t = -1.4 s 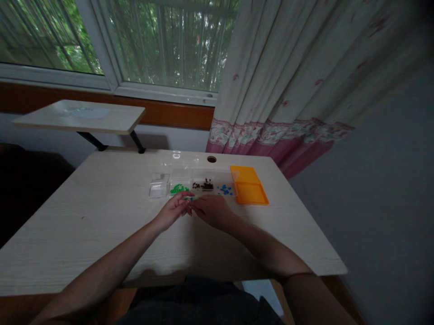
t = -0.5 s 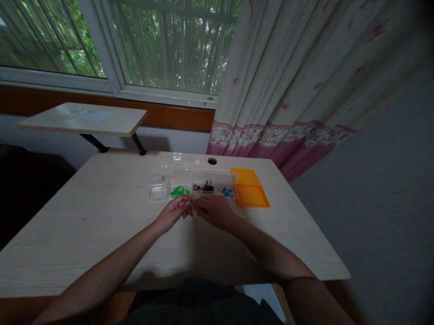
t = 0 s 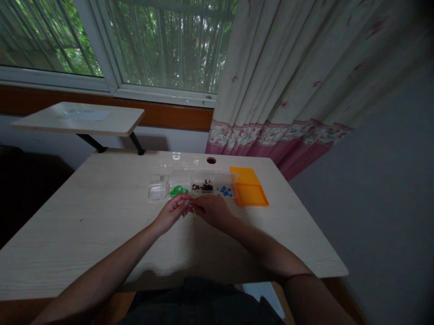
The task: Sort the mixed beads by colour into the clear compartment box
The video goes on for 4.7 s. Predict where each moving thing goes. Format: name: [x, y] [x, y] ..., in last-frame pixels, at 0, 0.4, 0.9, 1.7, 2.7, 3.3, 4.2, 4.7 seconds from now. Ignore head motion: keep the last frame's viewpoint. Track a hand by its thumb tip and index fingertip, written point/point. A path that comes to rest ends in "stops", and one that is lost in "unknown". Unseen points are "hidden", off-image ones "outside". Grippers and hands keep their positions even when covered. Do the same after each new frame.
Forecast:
small blue bead: [189, 203] [197, 193] [228, 171] hidden hidden hidden hidden hidden
left hand: [188, 202]/[191, 200] [186, 199]/[188, 196] [183, 200]/[187, 198] [183, 200]/[186, 198] [187, 204]/[183, 201] stops
right hand: [193, 207]/[190, 204] [201, 197]/[198, 196] [231, 173]/[228, 171] [228, 183]/[228, 184] stops

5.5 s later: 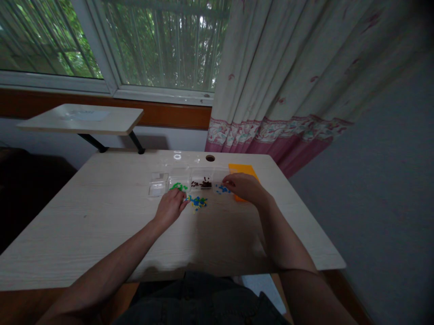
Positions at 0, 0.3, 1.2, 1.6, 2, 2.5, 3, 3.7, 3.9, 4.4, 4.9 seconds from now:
small blue bead: hidden hidden hidden hidden hidden [186, 195] [188, 199] [187, 198] [188, 199] [219, 174] hidden
left hand: [189, 201]/[185, 199] [188, 200]/[185, 200] [184, 200]/[185, 200] [185, 200]/[185, 200] [186, 199]/[184, 200] [185, 195]/[184, 197] [187, 196]/[190, 199] [188, 198]/[190, 200] [188, 199]/[190, 200] [181, 191]/[185, 189] [182, 192]/[183, 189]
right hand: [226, 183]/[224, 183] [226, 183]/[223, 184] [227, 182]/[226, 183] [227, 183]/[224, 183] [226, 184]/[223, 184] [202, 194]/[197, 189] [191, 201]/[188, 196] [191, 202]/[188, 201] [191, 201]/[190, 201] [221, 178]/[219, 177] [225, 181]/[226, 182]

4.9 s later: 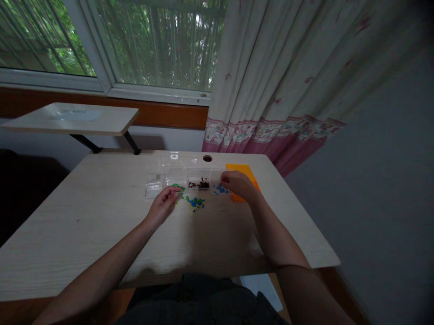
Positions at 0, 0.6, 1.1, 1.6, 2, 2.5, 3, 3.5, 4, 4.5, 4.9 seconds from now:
small blue bead: hidden hidden hidden hidden hidden [188, 199] [186, 199] [185, 200] [186, 200] [192, 196] [221, 176]
left hand: [179, 193]/[180, 190] [181, 198]/[185, 196] [192, 208]/[193, 204] [191, 208]/[189, 205] [191, 208]/[190, 206] [190, 204]/[187, 205] [186, 199]/[183, 205] [183, 197]/[181, 204] [184, 198]/[182, 206] [184, 198]/[184, 206] [178, 194]/[181, 200]
right hand: [223, 182]/[223, 183] [226, 176]/[226, 178] [229, 177]/[229, 177] [226, 180]/[226, 180] [226, 182]/[225, 182] [215, 190]/[216, 189] [193, 206]/[192, 204] [191, 205]/[187, 201] [192, 205]/[191, 206] [196, 201]/[196, 202] [225, 176]/[223, 177]

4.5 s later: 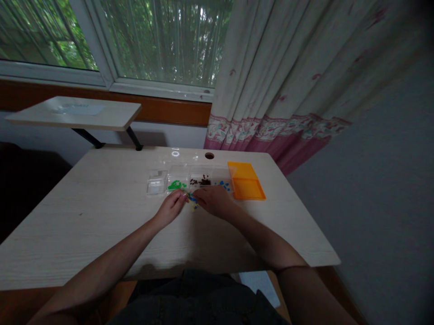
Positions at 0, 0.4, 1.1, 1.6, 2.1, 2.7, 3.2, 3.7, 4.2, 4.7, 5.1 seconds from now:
small blue bead: [193, 193] [223, 174] hidden hidden hidden hidden hidden hidden hidden hidden hidden
small blue bead: hidden hidden hidden hidden hidden hidden [192, 196] [190, 193] [191, 196] [192, 199] [203, 187]
left hand: [186, 195]/[186, 203] [180, 191]/[183, 197] [181, 193]/[183, 199] [181, 193]/[183, 199] [193, 203]/[193, 198] [196, 201]/[194, 197] [195, 199]/[194, 199] [188, 192]/[187, 194] [190, 195]/[188, 199] [190, 195]/[189, 199] [189, 195]/[193, 192]
right hand: [197, 198]/[197, 199] [227, 174]/[225, 175] [233, 175]/[233, 176] [231, 175]/[233, 179] [230, 175]/[231, 179] [221, 180]/[222, 181] [207, 182]/[203, 182] [195, 196]/[192, 189] [194, 199]/[192, 194] [193, 201]/[192, 198] [205, 189]/[204, 187]

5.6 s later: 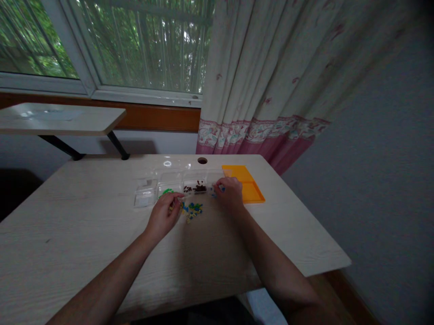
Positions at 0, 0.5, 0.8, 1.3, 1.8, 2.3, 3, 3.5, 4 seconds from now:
left hand: [179, 201]/[183, 197] [179, 200]/[182, 197] [180, 203]/[184, 201] [185, 212]/[189, 208] [185, 212]/[187, 210] [188, 212]/[186, 213] [182, 196]/[183, 202] [184, 200]/[183, 196] [186, 202]/[185, 200]
right hand: [214, 184]/[217, 187] [215, 182]/[218, 189] [211, 183]/[215, 193] [210, 185]/[214, 194] [209, 185]/[213, 195] [208, 186]/[214, 196] [200, 195]/[204, 203] [191, 206]/[187, 203] [191, 209]/[185, 206]

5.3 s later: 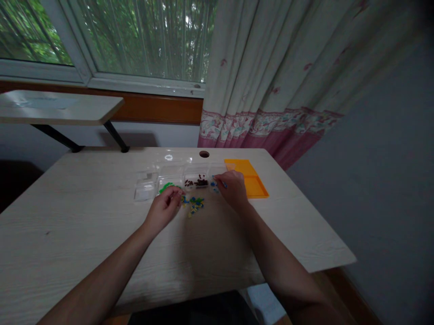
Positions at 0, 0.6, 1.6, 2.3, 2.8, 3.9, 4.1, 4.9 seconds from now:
small blue bead: hidden hidden hidden hidden [186, 200] [189, 199] [201, 189] [216, 179]
left hand: [182, 193]/[183, 196] [181, 195]/[182, 196] [185, 205]/[188, 200] [187, 206]/[187, 206] [186, 200]/[186, 202] stops
right hand: [216, 179]/[214, 180] [218, 178]/[218, 180] [215, 180]/[215, 183] [215, 181]/[214, 184] [202, 192]/[199, 191] [194, 203]/[190, 202] [202, 191]/[199, 191] [219, 178]/[219, 182]

